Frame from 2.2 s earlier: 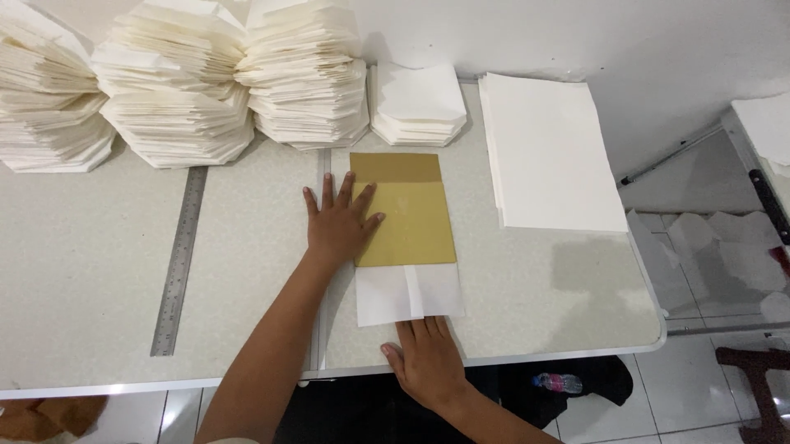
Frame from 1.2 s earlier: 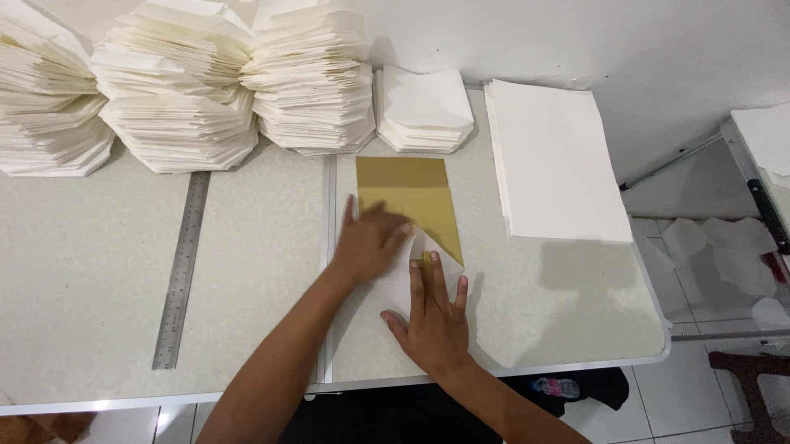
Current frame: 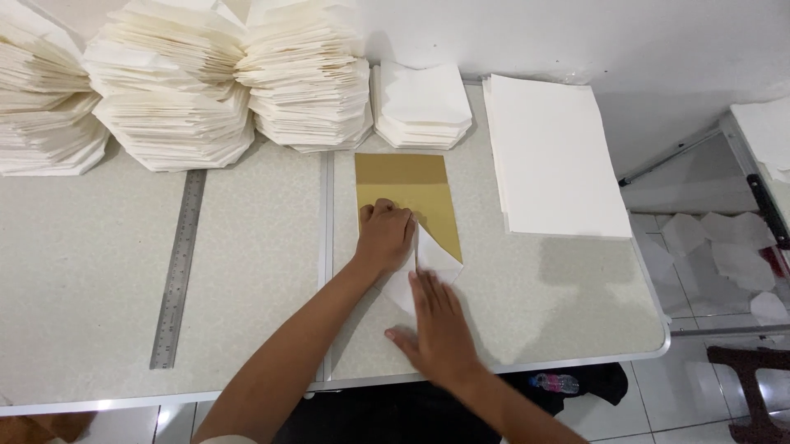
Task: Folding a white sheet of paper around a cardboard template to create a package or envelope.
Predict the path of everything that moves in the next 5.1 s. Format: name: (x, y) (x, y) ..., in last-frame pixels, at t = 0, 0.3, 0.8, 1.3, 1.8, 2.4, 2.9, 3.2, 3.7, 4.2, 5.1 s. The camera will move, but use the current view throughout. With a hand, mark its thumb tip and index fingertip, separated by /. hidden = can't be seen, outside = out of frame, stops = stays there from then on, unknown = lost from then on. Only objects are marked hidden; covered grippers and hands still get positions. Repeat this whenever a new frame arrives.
left hand: (409, 219)/(403, 236) (413, 222)/(407, 230) (409, 219)/(398, 220) (410, 216)/(394, 216) (413, 211)/(396, 207) (412, 210)/(395, 202) (413, 209)/(395, 201) (401, 209)/(394, 198) (414, 210)/(394, 198) (411, 211)/(388, 192) (395, 244)/(387, 243)
right hand: (387, 331)/(412, 275) (403, 298)/(411, 236) (399, 285)/(406, 225) (401, 275)/(410, 220) (413, 277)/(422, 224) (421, 312)/(454, 240) (405, 281)/(439, 223) (374, 273)/(407, 197) (408, 315)/(438, 225) (393, 233)/(440, 181) (418, 245)/(428, 241)

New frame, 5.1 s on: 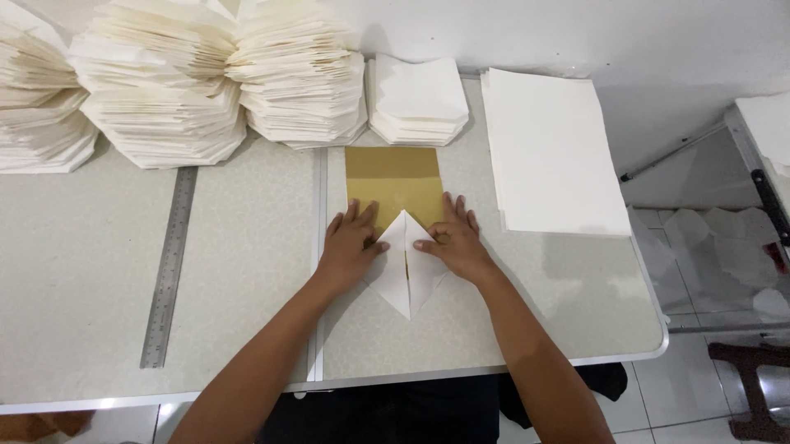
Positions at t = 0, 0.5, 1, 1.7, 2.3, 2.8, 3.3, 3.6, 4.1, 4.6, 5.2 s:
white folded paper envelope: (406, 264) (392, 271) (391, 274) stops
left hand: (388, 244)/(381, 243) (368, 247)/(368, 246) (371, 256)/(372, 254) (385, 256)/(378, 239) (394, 262)/(381, 244) (394, 267)/(381, 244) (392, 266)/(383, 243) (392, 268)/(384, 246) (391, 268)/(384, 253) stops
right hand: (412, 244)/(422, 240) (408, 243)/(407, 241) (406, 258)/(404, 255) (391, 269)/(398, 238) (415, 252)/(412, 247) (419, 253)/(418, 248) (415, 253)/(415, 242) (413, 254)/(413, 251) (419, 246)/(411, 238) (392, 262)/(390, 239) (392, 271)/(392, 255)

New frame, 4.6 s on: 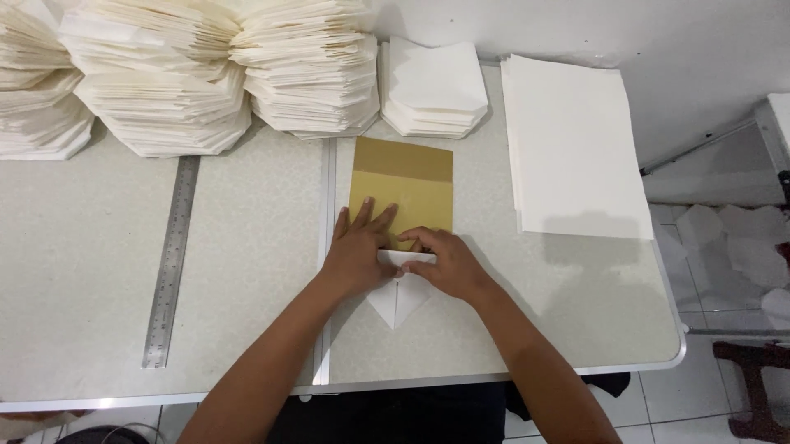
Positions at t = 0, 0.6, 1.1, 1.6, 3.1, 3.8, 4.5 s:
white folded paper envelope: (399, 282) (398, 281) (397, 282) (397, 281) (407, 273) (410, 269) (403, 263)
left hand: (400, 273)/(393, 253) (396, 272)/(389, 255) (365, 234)/(369, 240) (397, 269)/(394, 253) (392, 291)/(408, 278) (391, 287)/(409, 276) (396, 287)/(396, 279)
right hand: (403, 264)/(401, 240) (402, 274)/(403, 257) (406, 270)/(406, 262) (401, 269)/(404, 263) (416, 295)/(405, 283) (406, 295)/(401, 275) (409, 291)/(404, 280)

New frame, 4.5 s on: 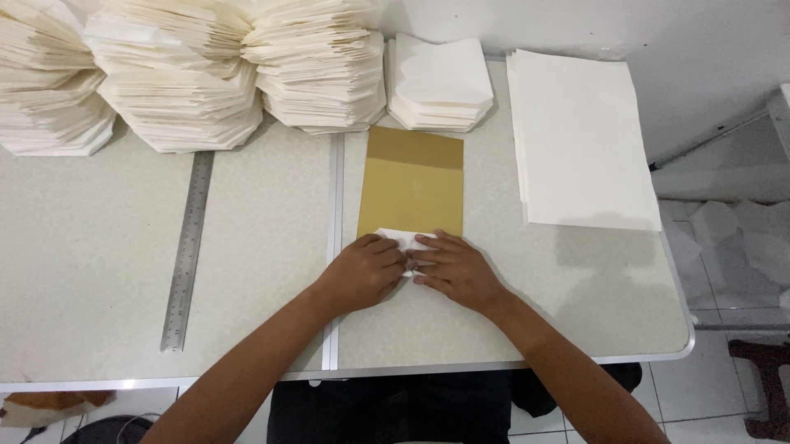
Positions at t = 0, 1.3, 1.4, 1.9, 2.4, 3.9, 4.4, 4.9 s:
left hand: (402, 277)/(402, 269) (400, 245)/(395, 222) (400, 247)/(394, 225) (393, 255)/(396, 227) (391, 268)/(391, 226) (391, 278)/(390, 270) (417, 269)/(413, 219) (385, 271)/(376, 201)
right hand: (415, 280)/(410, 270) (414, 249)/(420, 217) (414, 251)/(420, 220) (410, 260)/(419, 224) (420, 271)/(420, 226) (424, 283)/(430, 275) (420, 270)/(428, 267) (434, 283)/(447, 228)

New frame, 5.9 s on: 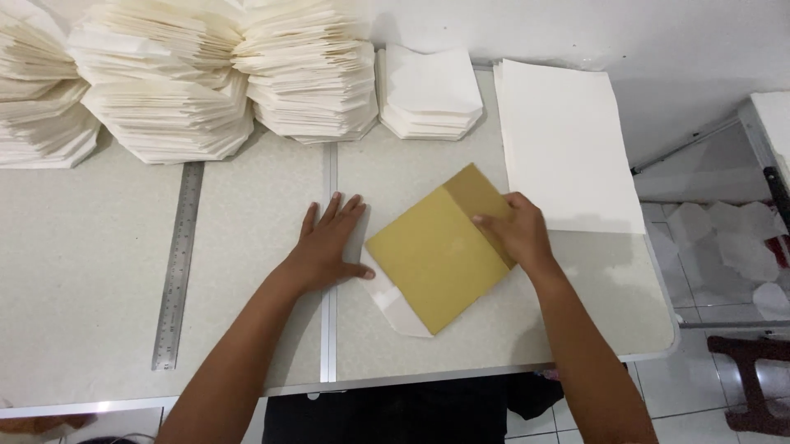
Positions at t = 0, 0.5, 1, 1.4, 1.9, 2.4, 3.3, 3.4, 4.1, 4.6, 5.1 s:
tan cardboard template: (442, 249) (463, 232) (451, 219) (462, 227) (453, 258) (456, 268) stops
white folded paper envelope: (390, 300) (370, 233) (355, 215) (284, 178) (447, 310) (443, 305) (452, 302) (452, 301) (443, 290) (429, 276) (432, 257)
left hand: (373, 278)/(365, 209) (369, 228)/(367, 240) (337, 212)/(351, 222) (200, 182)/(217, 184) (413, 240)/(411, 244) (417, 240)/(404, 223) (408, 232)/(397, 221) (405, 231)/(393, 221) (417, 223)/(413, 229) (398, 212)/(403, 219) (385, 208)/(383, 221)
right hand: (471, 222)/(491, 207) (508, 223)/(522, 225) (510, 226)/(508, 236) (523, 229)/(520, 234) (495, 237)/(497, 230) (423, 280)/(422, 241) (426, 264)/(446, 212) (423, 274)/(438, 213) (435, 229)/(435, 225) (443, 215)/(440, 217) (466, 210)/(470, 218)

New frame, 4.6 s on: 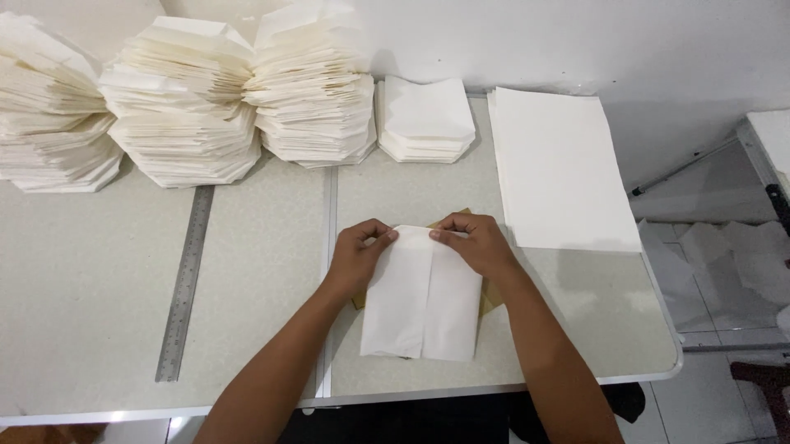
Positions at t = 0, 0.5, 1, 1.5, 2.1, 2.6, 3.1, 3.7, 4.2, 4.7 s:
white folded paper envelope: (422, 292) (427, 274) (424, 253) (422, 207) (429, 223) (429, 204) (420, 200) (400, 188) (412, 189) (437, 190)
left hand: (392, 231)/(397, 237) (380, 227)/(379, 239) (377, 224)/(376, 232) (373, 228)/(380, 219) (404, 247)/(410, 247) (415, 253)/(430, 243) (400, 232)/(407, 225) (344, 210)/(343, 206) (364, 219)/(368, 215) (384, 230)/(389, 222)
right hand: (434, 233)/(432, 235) (461, 229)/(465, 237) (467, 220)/(466, 225) (502, 205)/(478, 199) (479, 235)/(496, 194) (468, 221)/(491, 189) (474, 226)/(487, 190) (439, 237)/(463, 198) (422, 250)/(438, 206) (424, 247)/(437, 200)

